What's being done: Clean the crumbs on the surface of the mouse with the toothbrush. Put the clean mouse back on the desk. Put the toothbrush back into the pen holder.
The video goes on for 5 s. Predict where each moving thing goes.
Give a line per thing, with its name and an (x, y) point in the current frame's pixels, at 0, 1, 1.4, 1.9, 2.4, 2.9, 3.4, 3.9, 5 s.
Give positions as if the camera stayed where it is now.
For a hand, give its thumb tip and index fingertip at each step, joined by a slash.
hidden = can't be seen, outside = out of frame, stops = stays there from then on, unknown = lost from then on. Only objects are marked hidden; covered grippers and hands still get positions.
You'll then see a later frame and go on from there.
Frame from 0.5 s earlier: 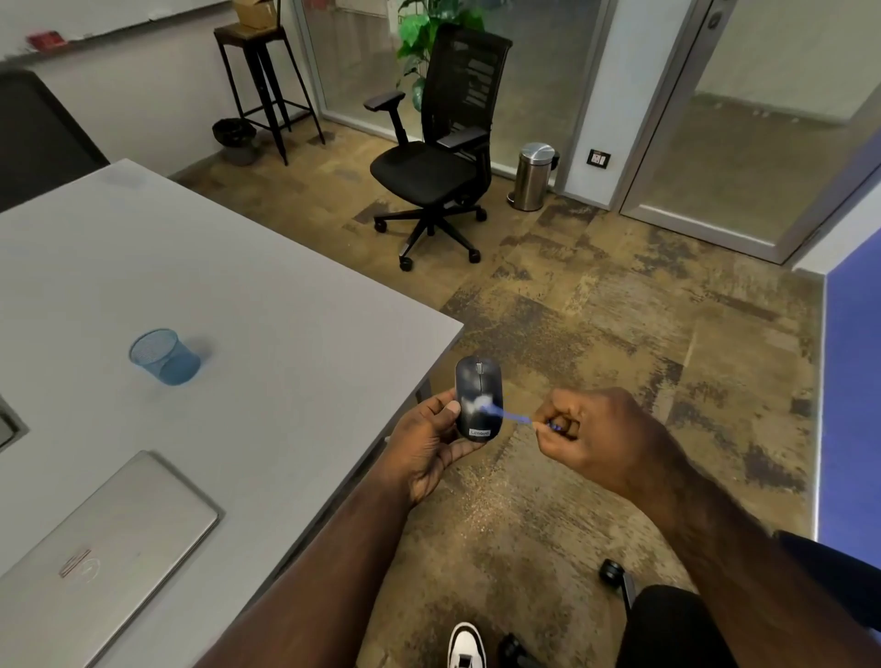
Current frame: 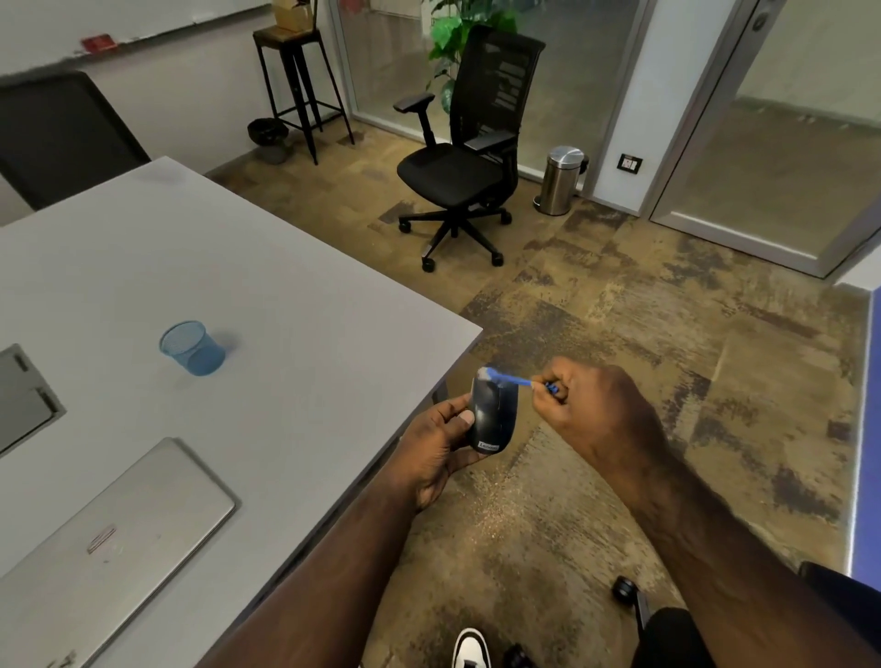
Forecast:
black computer mouse: (493, 409) (465, 395) (456, 396) (401, 394) (269, 404) (219, 408) (248, 405) (259, 413) (246, 413)
blue toothbrush: (523, 381) (529, 365) (507, 370) (452, 404) (332, 349) (240, 367) (259, 378) (265, 391) (203, 328)
left hand: (473, 416)/(491, 401) (444, 405)/(463, 396) (436, 407)/(452, 396) (389, 408)/(400, 398) (264, 419)/(273, 403) (220, 421)/(225, 404) (242, 420)/(245, 413) (256, 429)/(260, 423) (155, 471)/(123, 459)
right hand: (533, 383)/(542, 389) (543, 370)/(550, 373) (520, 372)/(528, 377) (470, 395)/(473, 399) (355, 360)/(345, 364) (264, 380)/(250, 384) (280, 383)/(272, 388) (284, 393)/(282, 401) (215, 318)/(222, 318)

